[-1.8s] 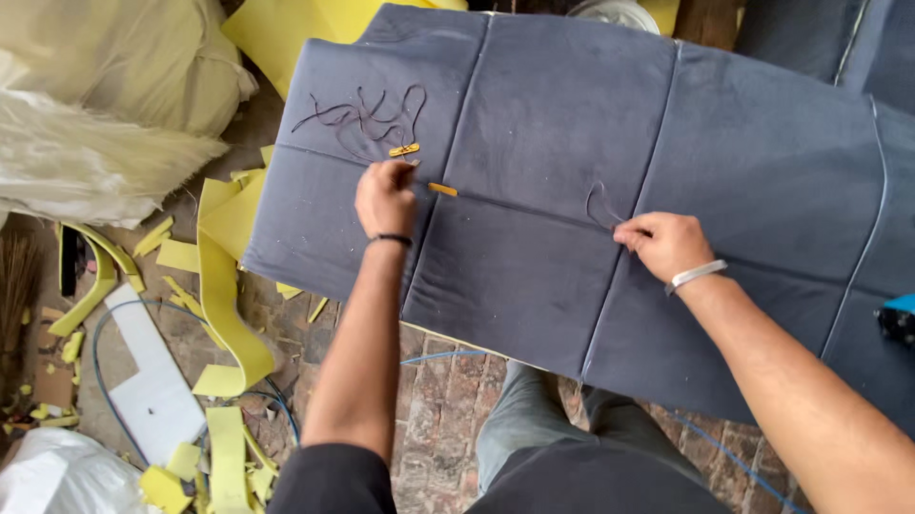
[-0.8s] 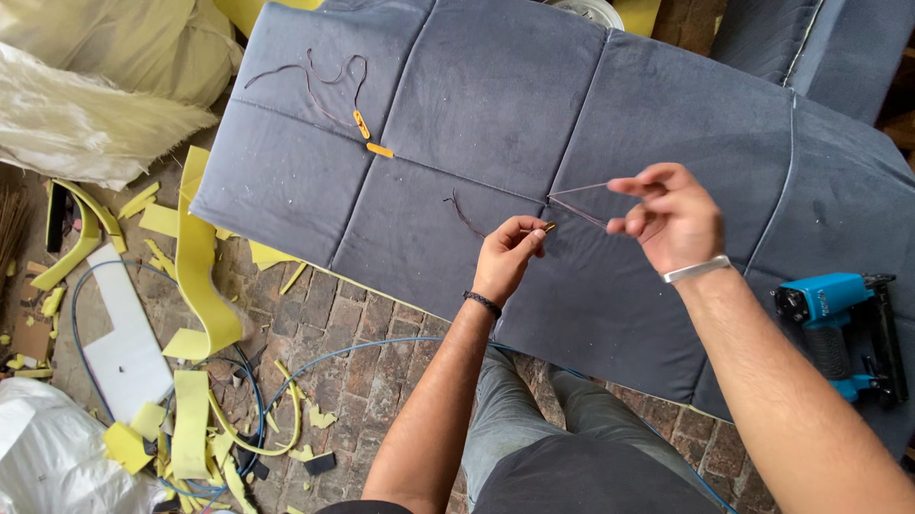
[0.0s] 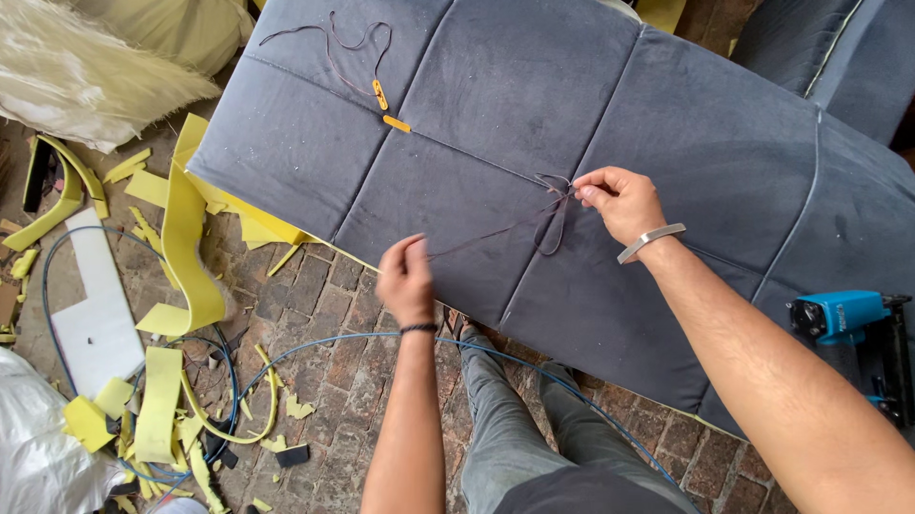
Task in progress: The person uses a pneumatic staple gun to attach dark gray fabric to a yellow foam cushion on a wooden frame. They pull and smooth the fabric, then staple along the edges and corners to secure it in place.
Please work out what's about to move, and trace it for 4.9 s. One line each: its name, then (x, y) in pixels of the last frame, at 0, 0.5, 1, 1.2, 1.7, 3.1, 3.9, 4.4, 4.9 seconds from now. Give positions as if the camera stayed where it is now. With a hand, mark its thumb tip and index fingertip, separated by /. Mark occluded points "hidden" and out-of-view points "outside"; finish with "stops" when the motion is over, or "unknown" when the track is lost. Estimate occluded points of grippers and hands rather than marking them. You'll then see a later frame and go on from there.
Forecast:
long upholstery needle with thread loop: (555, 186) (555, 186) (555, 186) (492, 243) (345, 378) (415, 181) stops
gold bar button with cord: (576, 191) (587, 213) (583, 214) (579, 195) (564, 194) (571, 193) (564, 197) stops
left hand: (416, 245)/(415, 242) (532, 321)/(529, 308) (562, 302)/(561, 294) (540, 336)/(542, 330) (361, 395)/(351, 387) (559, 276)/(558, 268) (509, 329)/(515, 324) (503, 325)/(518, 315) (500, 323)/(507, 322)
right hand: (586, 189)/(578, 186) (578, 195)/(578, 186) (576, 197)/(579, 189) (573, 198)/(576, 188) (566, 208)/(571, 200) (573, 203)/(575, 200) (515, 358)/(517, 315) (535, 331)/(515, 291) (553, 295)/(526, 276)

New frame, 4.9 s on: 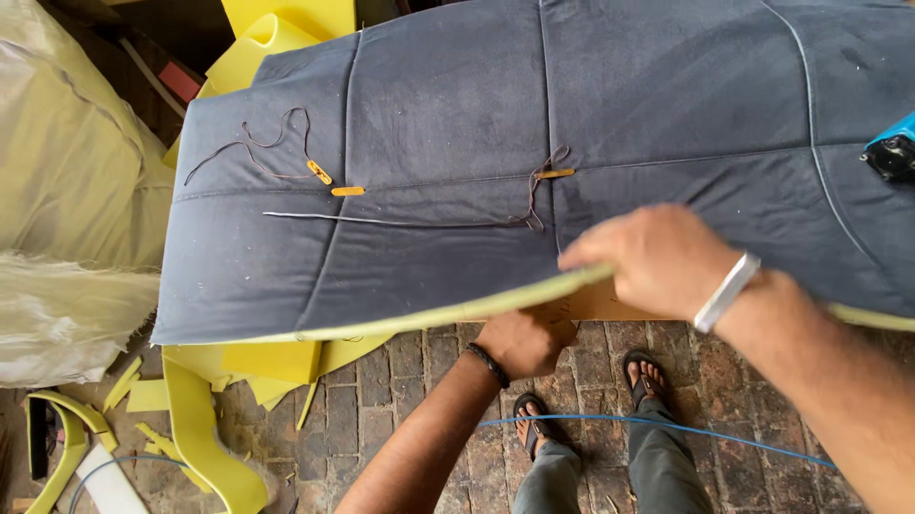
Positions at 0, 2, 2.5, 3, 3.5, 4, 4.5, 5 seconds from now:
blue pneumatic staple gun: (892, 151) (892, 151) (892, 151) (593, 422) (570, 376) (569, 375) (575, 371) (572, 387)
left hand: (559, 341)/(566, 336) (556, 321)/(554, 319) (561, 297)/(560, 303) (566, 301)/(559, 295) (572, 299)/(561, 296) (574, 299)/(561, 291) (571, 300)/(558, 298) (566, 296)/(552, 283)

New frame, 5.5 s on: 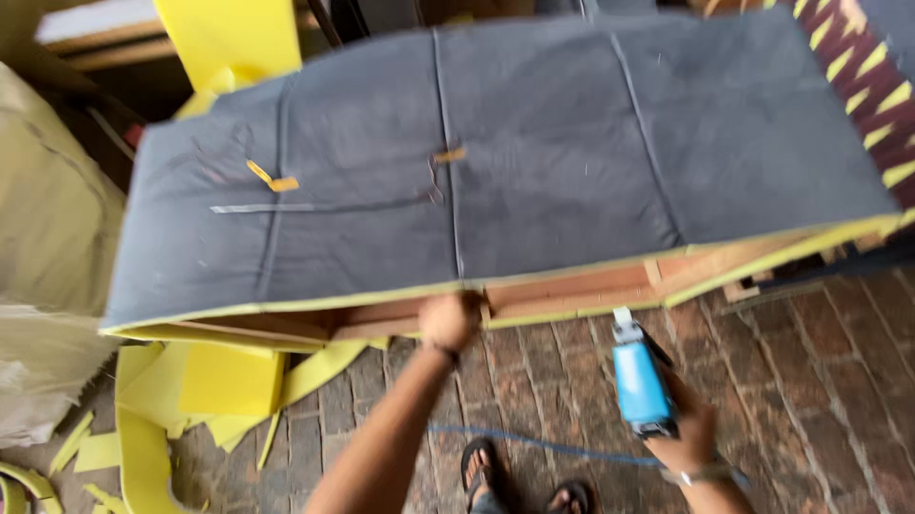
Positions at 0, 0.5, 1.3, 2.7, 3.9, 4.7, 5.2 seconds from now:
blue pneumatic staple gun: (643, 378) (719, 236) (754, 81) (755, 95) stops
long upholstery needle with thread loop: (315, 207) (293, 203) (491, 75) (562, 79) (474, 93) (648, 23) outside
dark gray foam-backed fabric cover: (479, 164) (479, 164) (479, 164) (535, 134) (488, 127) (488, 127) (510, 133)
left hand: (479, 298)/(477, 293) (376, 198)/(375, 185) (646, 93)/(650, 76) (861, 199)/(856, 200) (672, 212)/(654, 173) (728, 86)/(731, 104) (637, 222)/(599, 253)
right hand: (636, 393)/(654, 355) (732, 254)/(737, 187) (800, 77)/(754, 49) (881, 209)/(914, 188) (552, 105)/(545, 89) (682, 53)/(663, 67) (728, 30)/(698, 56)

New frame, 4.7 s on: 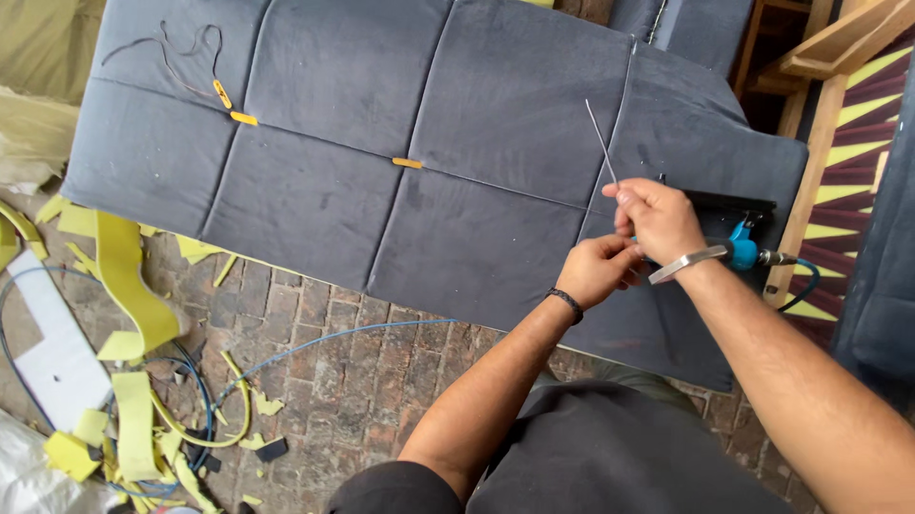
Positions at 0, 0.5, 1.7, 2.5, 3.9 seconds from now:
long upholstery needle with thread loop: (608, 161) (706, 194) (701, 160) (659, 185) hidden
dark gray foam-backed fabric cover: (436, 171) (454, 182) (450, 174) stops
left hand: (639, 252)/(638, 262) (523, 305)/(478, 318) (576, 254)/(550, 264) (592, 244)/(573, 257) (366, 188)/(350, 175)
right hand: (627, 197)/(612, 194) (673, 200)/(647, 199) (647, 193)/(619, 195) (614, 218)/(620, 218) (611, 208)/(609, 205)

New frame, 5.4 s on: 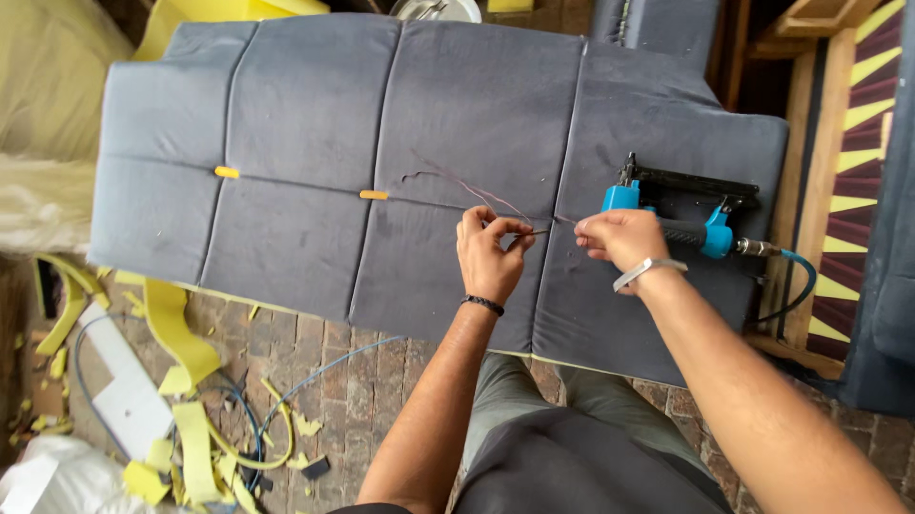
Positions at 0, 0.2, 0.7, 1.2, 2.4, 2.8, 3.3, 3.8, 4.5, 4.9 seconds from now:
long upholstery needle with thread loop: (566, 221) (572, 224) (564, 233) hidden (542, 226) (542, 226) (411, 391) (394, 187) stops
gold bar button with cord: (532, 233) (556, 260) (575, 267) (558, 236) (564, 246) (558, 259) (549, 255) (551, 258) (553, 244) (545, 238)
left hand: (532, 236)/(524, 228) (548, 253)/(538, 247) (566, 262)/(561, 254) (513, 235)/(514, 231) (502, 327)/(495, 318) (520, 310)/(513, 304) (388, 398)/(383, 384) (410, 268)/(398, 248) (518, 288)/(520, 280) (529, 318)/(522, 311)
right hand: (582, 220)/(579, 225) (591, 219)/(594, 227) (598, 249)/(592, 224) (575, 231)/(569, 222) (575, 250)/(580, 240) (573, 258)/(574, 252) (566, 262)/(561, 251) (567, 265)/(562, 256) (567, 263)/(562, 253) (557, 259)/(550, 248)

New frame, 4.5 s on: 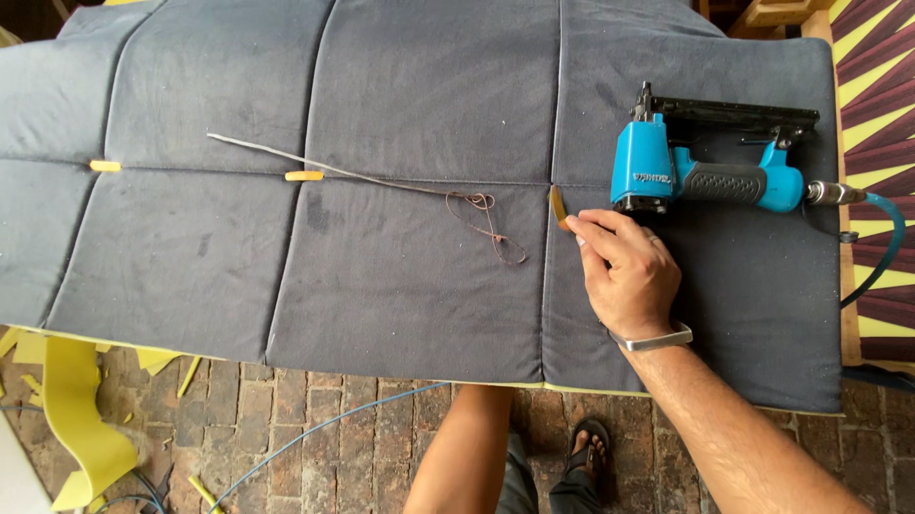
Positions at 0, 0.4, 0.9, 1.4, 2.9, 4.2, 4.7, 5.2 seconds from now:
blue pneumatic staple gun: (712, 160) (712, 160) (712, 160) (712, 160) (692, 166) (521, 404) stops
gold bar button with cord: (559, 208) (549, 189) (542, 191) (539, 185) (553, 183) stops
dark gray foam-backed fabric cover: (393, 183) (393, 183) (393, 183) (393, 183) (396, 177) (411, 170) stops
left hand: (510, 305)/(511, 296) (530, 343)/(518, 335) (506, 378)/(511, 371) (514, 365)/(513, 369) (525, 347)/(515, 347) (533, 333)/(529, 340) stops
right hand: (581, 237)/(573, 221) (570, 222)/(558, 204) (544, 194)/(558, 190) (541, 190)/(561, 182) (681, 213)/(736, 116) (516, 406)/(525, 387) (518, 404)/(523, 387) (507, 403)/(523, 388)

